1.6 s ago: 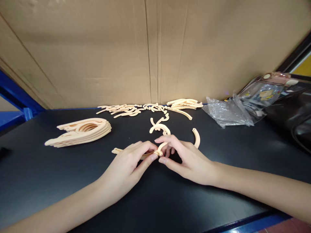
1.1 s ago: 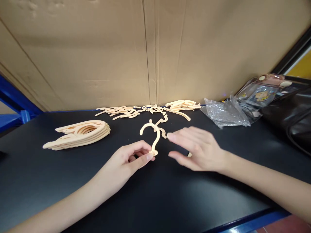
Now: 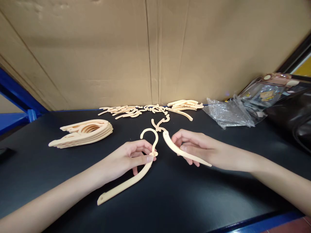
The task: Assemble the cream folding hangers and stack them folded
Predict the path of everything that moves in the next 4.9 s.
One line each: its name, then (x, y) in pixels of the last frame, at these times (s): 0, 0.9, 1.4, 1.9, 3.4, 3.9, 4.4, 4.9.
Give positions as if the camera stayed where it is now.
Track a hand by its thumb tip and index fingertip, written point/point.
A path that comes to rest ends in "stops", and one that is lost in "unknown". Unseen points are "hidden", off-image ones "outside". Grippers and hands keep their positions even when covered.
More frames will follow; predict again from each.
cream hanger hook with attached arm: (152, 157) (151, 156) (149, 159) (149, 162) (153, 170) (151, 163) (152, 158) (158, 144)
curved cream hanger arm: (184, 153) (178, 150) (175, 160) (174, 162) (173, 167) (173, 165) (175, 162) (177, 153)
left hand: (158, 156)/(155, 156) (156, 147)/(154, 157) (156, 154)/(150, 158) (157, 155)/(156, 163) (160, 165)/(154, 168) (160, 158)/(150, 164) (162, 159)/(150, 158) (156, 146)/(154, 146)
right hand: (179, 148)/(176, 152) (172, 154)/(172, 148) (168, 167)/(176, 163) (168, 170)/(177, 165) (167, 174)/(176, 169) (164, 172)/(173, 168) (165, 168)/(172, 164) (170, 150)/(180, 155)

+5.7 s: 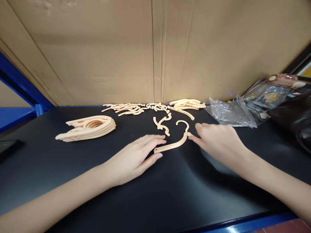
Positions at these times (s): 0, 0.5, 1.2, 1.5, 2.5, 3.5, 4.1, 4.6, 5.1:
cream hanger hook with attached arm: (186, 135) (188, 135) (188, 135) (187, 134) (186, 135) (187, 135) (191, 135) (193, 138) (193, 140)
curved cream hanger arm: (198, 141) (210, 141) (209, 141) (208, 140) (206, 138) (206, 139) (210, 140) (215, 148) (217, 149)
notched cream hanger end piece: (164, 119) (159, 122) (145, 148) (146, 143) (148, 157) (150, 161) (156, 164) (150, 161) (141, 160)
notched cream hanger end piece: (162, 127) (156, 133) (135, 156) (139, 184) stops
left hand: (160, 155)/(168, 144) (159, 135)/(160, 135) (150, 149)/(146, 149) (153, 141)/(151, 143) (155, 157)/(158, 157) (155, 160)/(161, 162) (153, 165)/(160, 160) (156, 161)/(162, 141) (150, 136)/(143, 148)
right hand: (191, 134)/(201, 136) (173, 160)/(169, 157) (167, 154)/(165, 156) (167, 154)/(163, 154) (164, 157)/(169, 156) (163, 157)/(170, 157) (164, 158)/(169, 158) stops

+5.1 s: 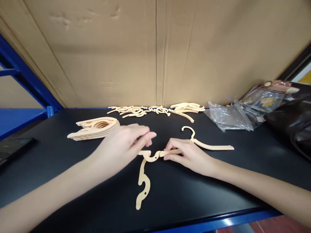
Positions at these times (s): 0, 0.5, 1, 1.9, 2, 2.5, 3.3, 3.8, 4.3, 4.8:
cream hanger hook with attached arm: (192, 140) (195, 139) (194, 138) (193, 138) (193, 138) (191, 138) (189, 139) (173, 133) (171, 134) (159, 145)
curved cream hanger arm: (213, 148) (215, 147) (214, 147) (213, 147) (213, 147) (212, 147) (211, 149) (192, 139) (191, 138) (176, 143)
notched cream hanger end piece: (146, 154) (150, 154) (149, 156) (148, 153) (147, 152) (146, 151) (143, 149) (134, 143) (116, 144) hidden
notched cream hanger end piece: (143, 179) (143, 179) (143, 179) (143, 179) (143, 179) (143, 179) (143, 179) (167, 171) (179, 163) (186, 154)
left hand: (153, 135)/(147, 146) (162, 144)/(157, 151) (161, 149)/(154, 158) (157, 139)/(160, 147) (157, 141)/(161, 144) (153, 133)/(159, 143) (158, 150)/(158, 151) (145, 143)/(141, 144) (148, 147)/(159, 141) (153, 157)/(146, 151)
right hand: (165, 157)/(169, 157) (166, 156)/(171, 155) (166, 154)/(172, 154) (166, 154)/(171, 154) (167, 154)/(170, 153) (171, 153)/(167, 153) (168, 152)/(165, 150) (165, 186)/(162, 172) (173, 165)/(177, 162) (195, 154)/(184, 158)

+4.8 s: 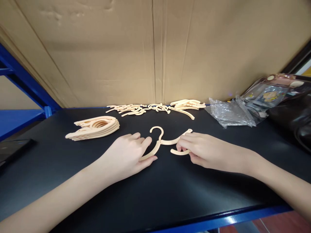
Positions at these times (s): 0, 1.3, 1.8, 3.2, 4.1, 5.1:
cream hanger hook with attached arm: (158, 143) (150, 146) (144, 153) stops
curved cream hanger arm: (176, 140) (172, 150) (168, 164) stops
notched cream hanger end piece: hidden (82, 209) (68, 176) stops
notched cream hanger end piece: (187, 152) (195, 137) (194, 136) (178, 161) (179, 162) (179, 150)
left hand: (153, 155)/(145, 149) (154, 158)/(159, 152) (154, 158)/(160, 152) (160, 160)/(164, 162) (160, 166)/(160, 171) unknown
right hand: (196, 151)/(185, 156) (185, 131)/(178, 132) (186, 129)/(181, 128) (174, 162)/(176, 165) (172, 169)/(177, 169) (174, 154)/(177, 153)

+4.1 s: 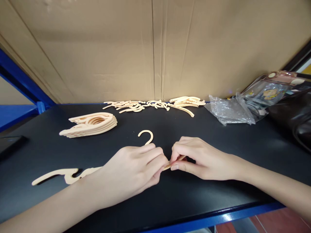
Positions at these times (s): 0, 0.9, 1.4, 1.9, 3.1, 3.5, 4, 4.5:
notched cream hanger end piece: (178, 160) (178, 147) (176, 151) (169, 176) (185, 154) (183, 148) (181, 150) (183, 147)
right hand: (171, 168)/(176, 168) (174, 152)/(176, 151) (172, 156)/(171, 155) (169, 182)/(169, 178) (177, 151)/(180, 156) (175, 151)/(177, 152) (175, 152)/(178, 153) (177, 148)/(178, 150)

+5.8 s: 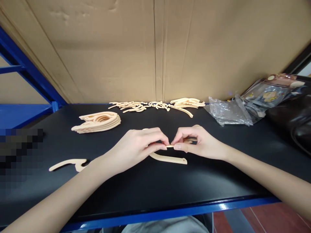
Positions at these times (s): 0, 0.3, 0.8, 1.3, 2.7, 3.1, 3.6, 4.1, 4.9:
notched cream hanger end piece: (181, 144) (184, 147) (181, 146) (182, 146) (180, 141) (179, 146) (182, 147) (182, 150) (182, 150)
left hand: (165, 146)/(166, 148) (168, 151)/(168, 155) (166, 148)/(166, 148) (165, 148)/(169, 150) (162, 141)/(165, 140) (160, 143)/(166, 145) (165, 150)/(171, 153) (168, 155)/(170, 161) (166, 137)/(164, 142)
right hand: (173, 149)/(176, 149) (176, 154)/(179, 153) (175, 155)/(178, 151) (176, 156)/(179, 153) (170, 145)/(175, 145) (170, 151)/(173, 151) (178, 150)/(184, 152) (178, 149)/(185, 154) (178, 158)/(183, 158)

